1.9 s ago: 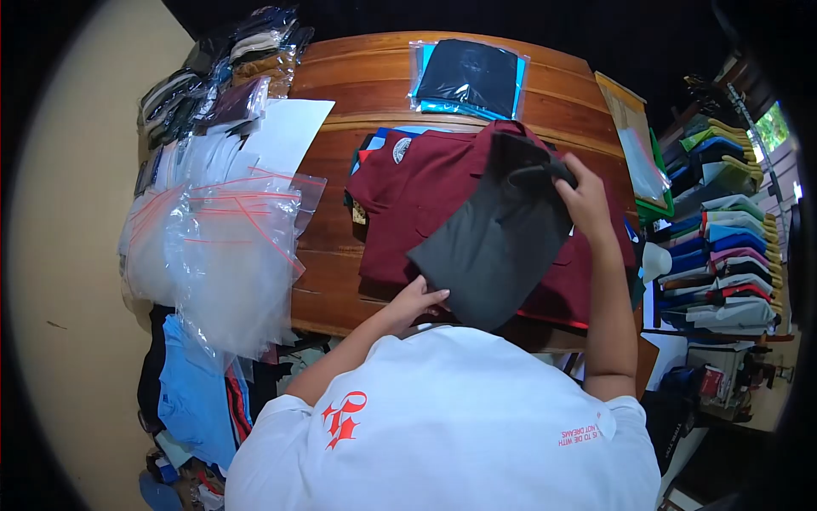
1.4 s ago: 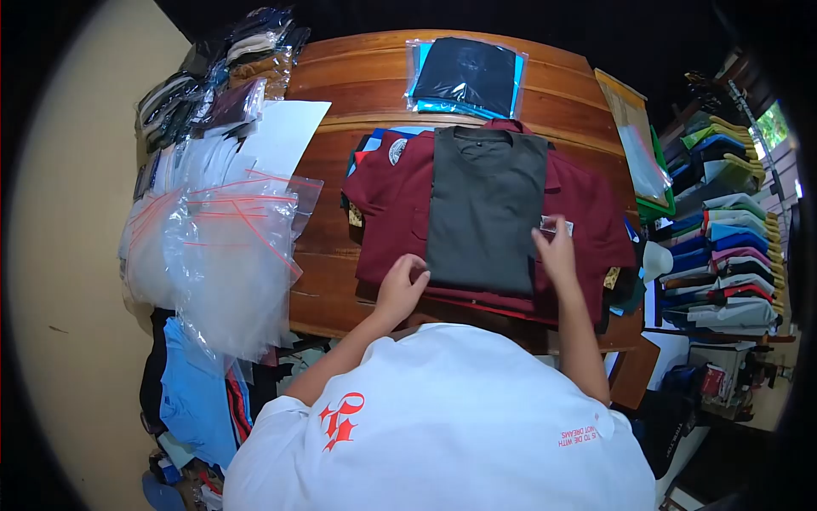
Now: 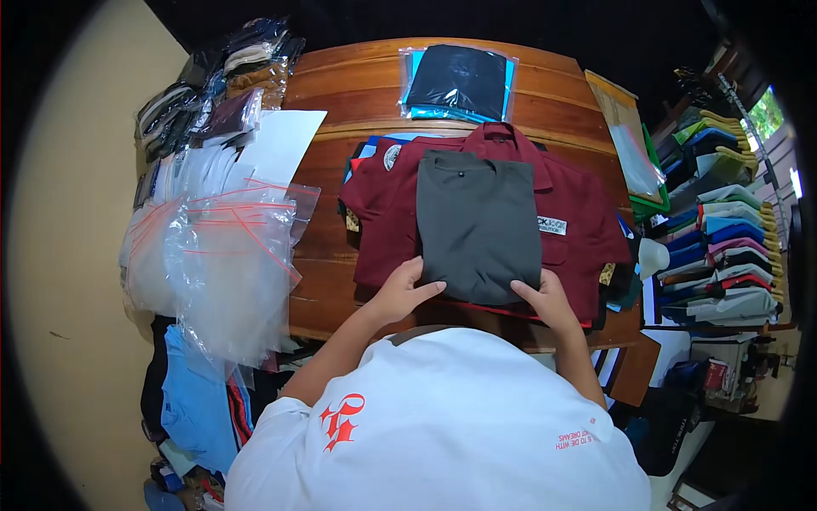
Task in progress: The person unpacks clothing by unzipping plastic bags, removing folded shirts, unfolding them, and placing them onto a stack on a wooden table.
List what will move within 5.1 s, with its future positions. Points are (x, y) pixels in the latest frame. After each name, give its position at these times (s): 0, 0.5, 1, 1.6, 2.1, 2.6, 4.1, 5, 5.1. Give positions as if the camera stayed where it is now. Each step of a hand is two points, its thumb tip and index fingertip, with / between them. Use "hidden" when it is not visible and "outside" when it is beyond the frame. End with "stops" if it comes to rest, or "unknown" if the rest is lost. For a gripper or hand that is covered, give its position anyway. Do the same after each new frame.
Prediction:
dark olive-grey T-shirt: (479, 227) (478, 293) (486, 285) (477, 285) (477, 284) (464, 295) (482, 299) (472, 275) (472, 275)
left hand: (442, 284)/(449, 268) (451, 336)/(453, 275) (462, 293)/(463, 272) (435, 313)/(443, 293) (456, 309)/(459, 295) (421, 318)/(448, 315) (435, 330)/(443, 292) (331, 252)/(309, 211) (328, 252)/(303, 209)
right hand: (512, 286)/(509, 277) (528, 321)/(511, 277) (537, 276)/(535, 265) (531, 292)/(516, 272) (536, 279)/(504, 268) (501, 347)/(494, 292) (530, 322)/(515, 274) (630, 274)/(624, 239) (636, 274)/(632, 240)

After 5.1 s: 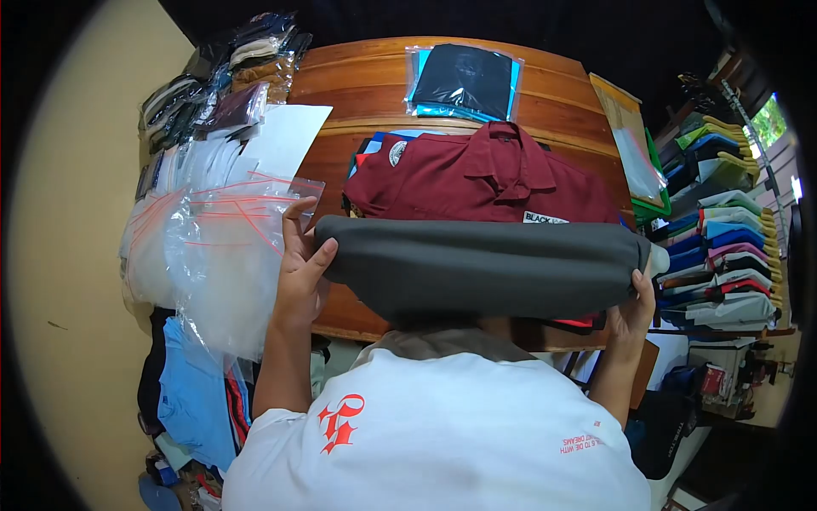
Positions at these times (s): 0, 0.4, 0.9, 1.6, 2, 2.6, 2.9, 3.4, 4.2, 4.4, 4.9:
dark olive-grey T-shirt: (479, 268) (474, 270) (478, 275) (462, 283) (447, 273) (464, 251) (456, 253) (457, 284) (493, 200) (515, 136) (506, 70)
left hand: (336, 242)/(311, 199) (301, 237)/(266, 195) (251, 249)/(224, 212) (238, 218)/(218, 201) (290, 216)/(275, 202) (249, 200)/(236, 186) (259, 189)/(245, 172) (340, 292)/(320, 268) (331, 96)/(312, 72) (361, 20)/(340, 5) (352, 25)/(331, 12)
right hand: (638, 272)/(635, 240) (672, 274)/(673, 250) (703, 284)/(705, 269) (706, 272)/(716, 265) (580, 252)/(585, 256) (662, 260)/(654, 244) (610, 275)/(602, 263) (537, 339)/(542, 345) (696, 183)/(679, 176) (698, 128)/(684, 122) (692, 138)/(683, 129)

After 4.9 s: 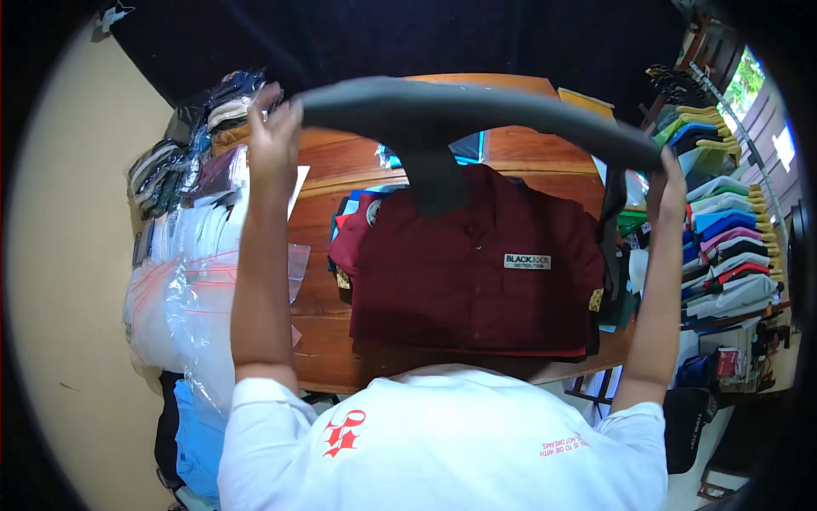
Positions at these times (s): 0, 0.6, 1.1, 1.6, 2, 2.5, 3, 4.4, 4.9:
dark olive-grey T-shirt: (466, 118) (471, 252) (469, 274) (461, 270) (456, 258) (494, 273) stops
folded black shirt: (460, 144) (460, 144) (460, 144) (460, 144) (460, 144) (460, 144) (390, 97) (404, 249) (407, 298)
clear zip bag with red seal: (460, 144) (460, 144) (460, 144) (460, 144) (460, 144) (460, 144) (390, 97) (403, 246) (407, 294)
left hand: (300, 111)/(280, 95) (338, 304)/(333, 300) (355, 330)/(348, 315) (401, 302)/(397, 276) (386, 298)/(381, 271) (386, 298)/(382, 270) (386, 294)/(382, 268) (383, 295)/(379, 268) (350, 289)/(359, 294)
right hand: (665, 152)/(655, 143) (602, 300)/(601, 307) (586, 335)/(593, 330) (527, 299)/(541, 270) (439, 275)/(438, 241) (418, 164)/(424, 138) (416, 152)/(415, 140) (449, 290)/(452, 288) (412, 329)/(419, 333)

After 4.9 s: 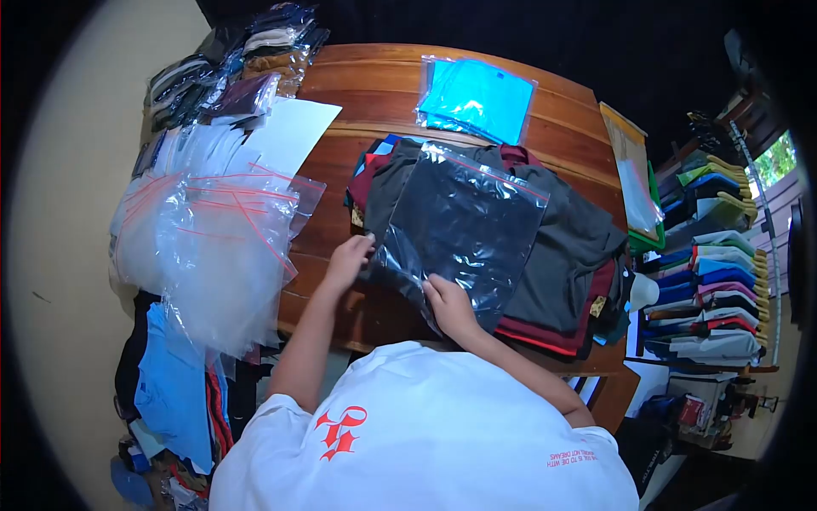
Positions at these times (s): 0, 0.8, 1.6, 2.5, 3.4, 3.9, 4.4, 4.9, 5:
folded black shirt: (460, 236) (425, 224) (427, 221) (426, 227) (425, 230) stops
clear zip bag with red seal: (461, 233) (427, 223) (432, 222) (431, 228) (430, 231) stops
left hand: (365, 233)/(371, 241) (355, 218)/(356, 207) (478, 301)/(470, 294) (477, 287)/(470, 297) (472, 295)/(463, 299) (466, 307)/(460, 308) stops
right hand: (426, 285)/(430, 292) (518, 249)/(523, 246) (475, 289)/(478, 297) (471, 291)/(475, 293) (467, 304)/(467, 312) (465, 313)/(459, 322) (466, 309)/(464, 323) (467, 305)/(462, 309) (466, 305)/(461, 308)

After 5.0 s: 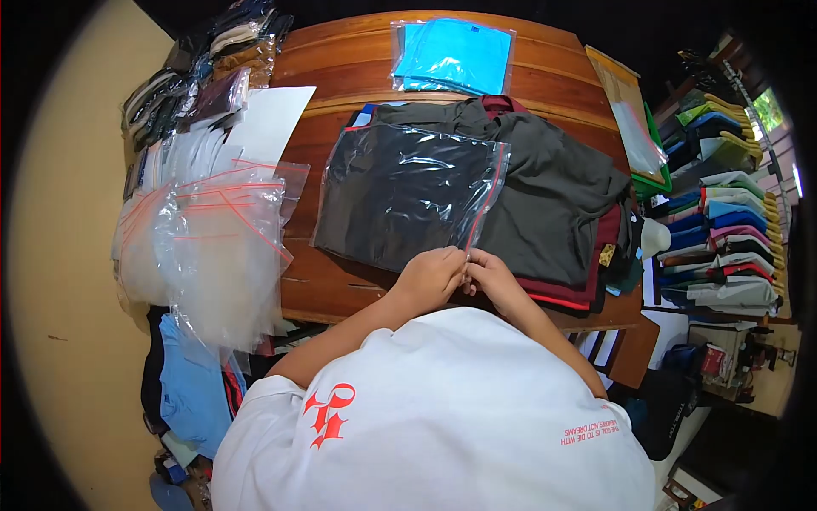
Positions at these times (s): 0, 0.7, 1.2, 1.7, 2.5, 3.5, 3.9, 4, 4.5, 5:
folded black shirt: (406, 198) (406, 198) (403, 203) (402, 209) stops
clear zip bag with red seal: (411, 198) (411, 198) (408, 203) (407, 209) stops
left hand: (462, 271)/(456, 268) (457, 277)/(455, 273) (456, 280)/(452, 280) (459, 286)/(454, 285) (462, 291)/(455, 290) stops
right hand: (463, 267)/(458, 270) (463, 258)/(461, 265) (466, 247)/(464, 263) (472, 232)/(470, 248) (477, 212)/(475, 225) (485, 181)/(482, 194) (486, 169)/(482, 181) (486, 166)/(482, 178) (488, 150)/(485, 164) (493, 134)/(492, 147)

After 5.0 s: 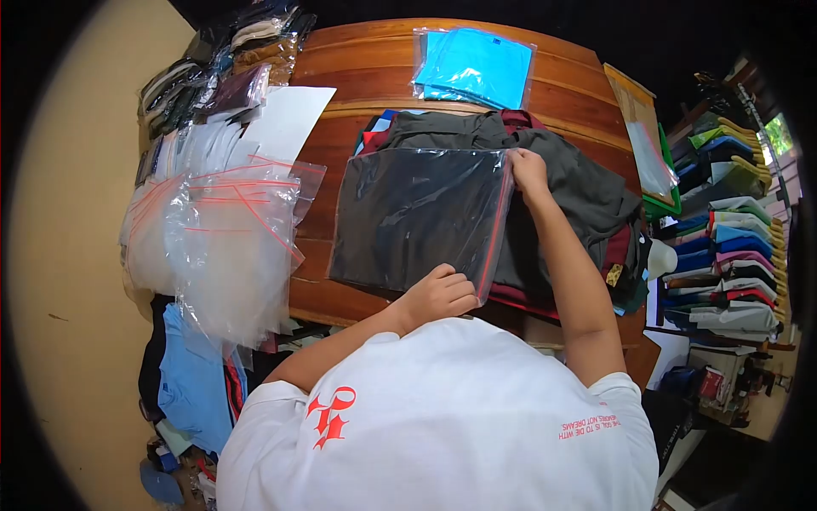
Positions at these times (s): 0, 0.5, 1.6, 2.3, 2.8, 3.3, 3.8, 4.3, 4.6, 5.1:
folded black shirt: (416, 220) (474, 200) (471, 204) (494, 214) (504, 220) stops
clear zip bag with red seal: (421, 220) (478, 200) (473, 204) (473, 207) (471, 213) (469, 210) (444, 206) (409, 200) (396, 198) (370, 188)
left hand: (473, 308)/(471, 305) (403, 231)/(387, 211) (366, 224)/(363, 230) (363, 222)/(360, 228) (363, 210)/(365, 218) (376, 173)/(375, 179) (345, 160)/(343, 165) (307, 139)/(306, 145) (291, 143)/(291, 149) (259, 124)/(261, 129)
right hand: (511, 149)/(509, 161) (570, 177)/(585, 184) (536, 233)/(538, 236) (567, 240)/(563, 241) (579, 236)/(575, 240) (580, 226)/(577, 228) stops

